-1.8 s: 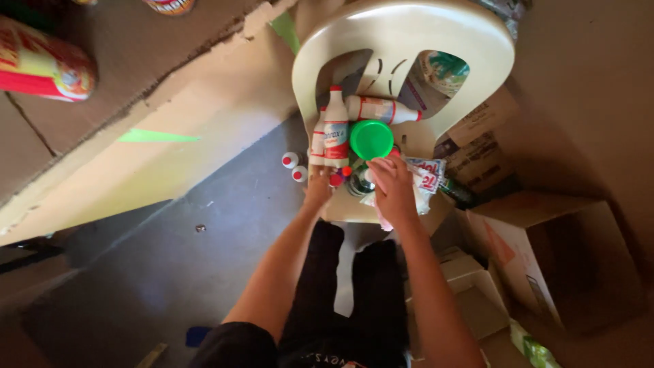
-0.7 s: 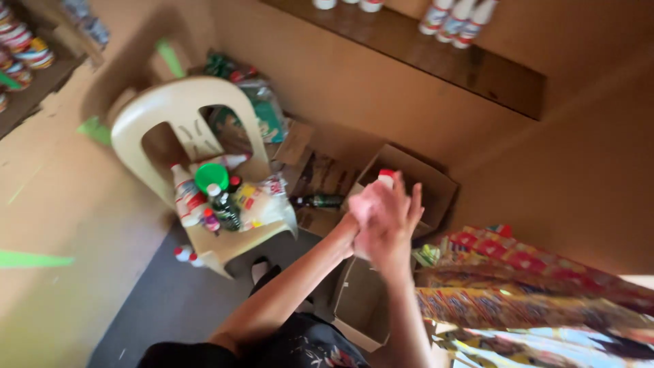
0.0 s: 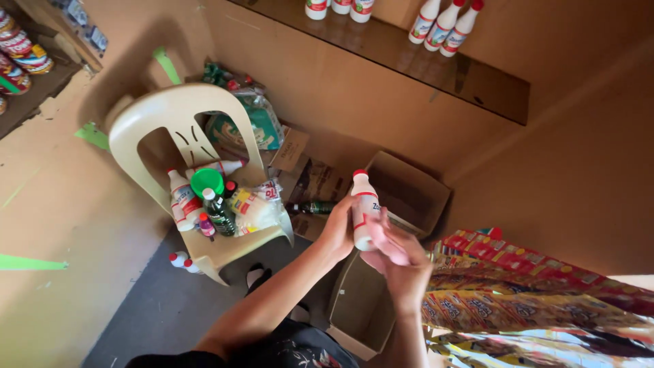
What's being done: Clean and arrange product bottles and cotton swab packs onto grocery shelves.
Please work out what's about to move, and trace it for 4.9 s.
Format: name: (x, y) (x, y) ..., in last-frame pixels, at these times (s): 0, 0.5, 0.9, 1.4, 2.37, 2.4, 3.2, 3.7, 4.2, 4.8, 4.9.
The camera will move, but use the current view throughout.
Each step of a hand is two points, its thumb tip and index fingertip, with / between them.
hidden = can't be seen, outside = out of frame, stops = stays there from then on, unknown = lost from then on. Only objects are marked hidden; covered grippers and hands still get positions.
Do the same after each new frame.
white bleach bottle with red cap: (365, 212) (321, 198) (313, 221) (342, 289) (321, 206) (316, 200) outside outside outside stops
pink cleaning cloth: (386, 239) (354, 229) (382, 243) (364, 229) (340, 228) (341, 225) (333, 76) (348, 73) (347, 63) (278, 150) (269, 177)
left hand: (357, 194)/(371, 197) (339, 186)/(329, 180) (331, 205)/(314, 176) (354, 260)/(360, 239) (316, 192)/(331, 190) (315, 190)/(324, 182) (331, 52)/(318, 21) (343, 35)/(325, 2) (322, 54)/(324, 30) (242, 190)/(240, 177) (233, 213)/(229, 202)
right hand: (372, 247)/(384, 226) (346, 246)/(366, 216) (381, 252)/(376, 234) (366, 233)/(361, 224) (328, 247)/(333, 222) (328, 242)/(333, 221) (331, 75)/(336, 60) (345, 73)/(353, 65) (346, 64)/(355, 56) (280, 153)/(280, 141) (271, 180)/(270, 170)

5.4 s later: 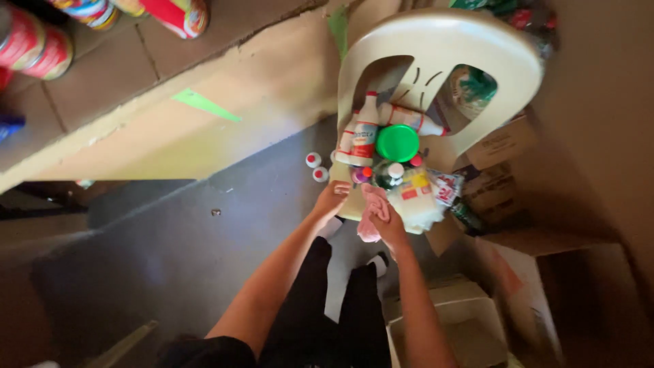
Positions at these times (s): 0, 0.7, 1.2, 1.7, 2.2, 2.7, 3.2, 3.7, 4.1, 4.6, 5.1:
pink cleaning cloth: (372, 213) (364, 213) (387, 223) (567, 293) outside outside outside outside outside (651, 206) outside
small purple bottle with orange cap: (361, 175) (363, 160) (358, 169) (584, 268) outside outside outside outside outside outside outside
left hand: (347, 195)/(349, 185) (365, 170)/(356, 154) (361, 181)/(351, 163) (561, 247)/(572, 235) outside outside outside outside outside outside outside
right hand: (370, 215)/(373, 200) (367, 212)/(373, 207) (391, 225)/(396, 215) (613, 304)/(589, 272) outside outside outside outside outside outside outside

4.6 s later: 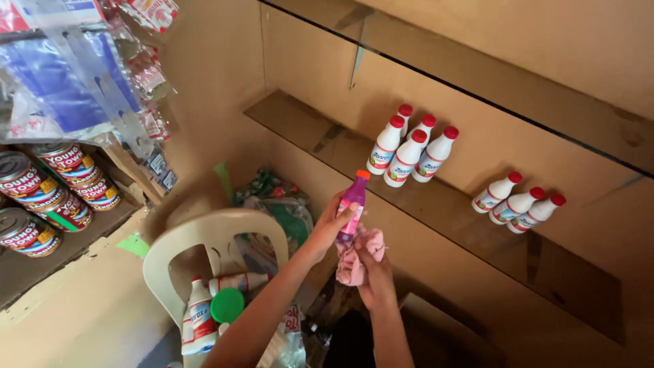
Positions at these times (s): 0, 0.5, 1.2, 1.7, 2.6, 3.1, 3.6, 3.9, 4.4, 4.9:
pink cleaning cloth: (359, 258) (365, 260) (370, 261) (374, 240) (363, 262) (376, 281) (473, 241) (469, 273) (449, 245) (447, 240)
small purple bottle with orange cap: (352, 206) (355, 208) (368, 211) (371, 200) (369, 211) (372, 210) (446, 261) (467, 216) (474, 181) (472, 165)
left hand: (353, 206)/(356, 192) (357, 204)/(364, 197) (361, 201)/(374, 201) (375, 204)/(375, 191) (358, 206)/(370, 200) (361, 202)/(362, 192) (441, 261)/(427, 227) (457, 228)/(455, 198) (463, 194)/(464, 173) (455, 191)/(440, 168)
right hand: (359, 245)/(360, 231) (366, 249)/(367, 240) (371, 250)/(373, 234) (360, 248)/(390, 227) (365, 261)/(362, 238) (376, 283)/(369, 259) (467, 230)/(472, 227) (482, 257)/(479, 249) (454, 228)/(460, 215) (451, 227)/(451, 221)

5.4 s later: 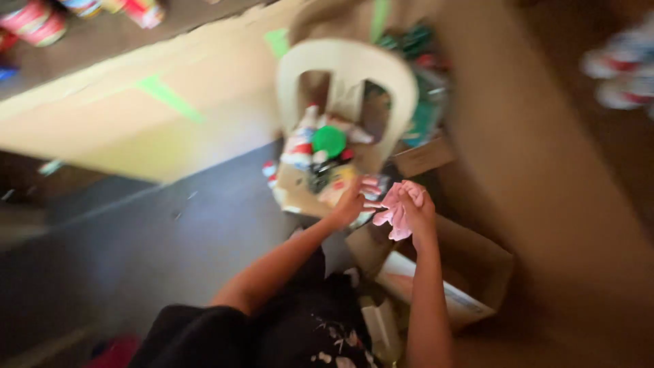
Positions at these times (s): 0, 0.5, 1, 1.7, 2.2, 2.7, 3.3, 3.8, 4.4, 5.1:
pink cleaning cloth: (400, 209) (349, 173) (330, 181) (452, 221) (479, 261) (445, 295) (480, 317) (490, 215) (352, 197) (460, 116)
large green bottle with white cap: (321, 171) (321, 171) (343, 193) (381, 231) (452, 243) (490, 219) (464, 221) (412, 216) (402, 149) (364, 177)
left hand: (362, 203)/(374, 181) (314, 186)/(315, 180) (314, 206)/(312, 185) (374, 255)/(390, 217) (448, 221)/(455, 235) (489, 234)/(480, 180) (462, 232)/(474, 194) (407, 198)/(432, 183) (372, 138)/(414, 113) (359, 145)/(409, 121)
right hand: (404, 189)/(406, 182) (340, 169)/(350, 153) (325, 186)/(334, 172) (443, 201)/(460, 192) (472, 265)/(509, 238) (483, 294)/(493, 272) (480, 300)/(490, 288) (511, 212)/(505, 188) (331, 219)/(332, 189) (437, 116)/(451, 87)

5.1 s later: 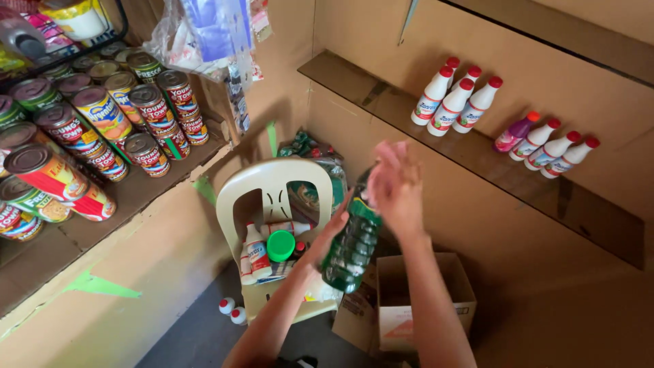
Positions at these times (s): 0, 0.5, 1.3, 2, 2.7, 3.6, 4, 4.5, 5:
pink cleaning cloth: (386, 172) (360, 208) (364, 221) (399, 216) (412, 176) (365, 221) (415, 186) (449, 247) (488, 252)
large green bottle with white cap: (355, 233) (354, 200) (360, 197) (371, 226) (380, 239) (359, 240) (372, 256) (424, 198) (442, 193)
left hand: (344, 214)/(357, 190) (344, 202)/(337, 177) (346, 196)/(345, 172) (358, 216)/(363, 186) (367, 220)/(379, 200) (352, 210)/(375, 224) (367, 219)/(398, 244) (401, 185)/(412, 190) (433, 187)/(412, 176)
right hand: (375, 177)/(373, 162) (350, 226)/(356, 196) (351, 240)/(343, 220) (393, 215)/(398, 193) (408, 189)/(407, 170) (358, 239)/(350, 221) (411, 179)/(403, 175) (437, 250)/(440, 229) (481, 237)/(482, 231)

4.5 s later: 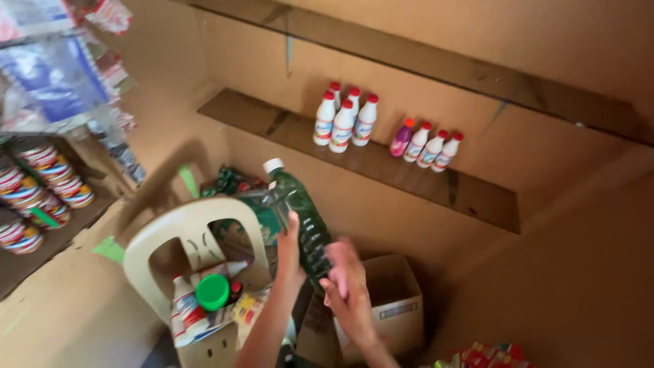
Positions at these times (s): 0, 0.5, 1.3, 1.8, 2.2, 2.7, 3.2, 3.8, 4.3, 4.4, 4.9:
pink cleaning cloth: (339, 268) (388, 259) (284, 260) (240, 284) hidden hidden hidden hidden (223, 268) (223, 268) (222, 313)
large green bottle with white cap: (304, 225) (326, 214) (234, 274) (177, 295) (197, 238) (269, 138) (268, 95) (293, 91) (282, 73) (282, 73) hidden
left hand: (292, 213)/(308, 215) (327, 207)/(309, 199) (221, 263)/(245, 258) (168, 300)/(200, 290) (202, 244)/(204, 241) (279, 162)/(272, 141) (287, 121)/(274, 104) (305, 120)/(281, 92) (264, 158)/(260, 137) (251, 188)/(248, 167) (219, 322)/(216, 314)
right hand: (333, 272)/(333, 249) (382, 244)/(383, 238) (276, 221)/(272, 228) (252, 254)/(255, 253) (219, 282)/(225, 237) (296, 165)/(298, 156) (280, 151)/(291, 123) (293, 145)/(300, 120) (283, 163)/(280, 140) (272, 177)/(268, 158) (266, 294)/(256, 292)

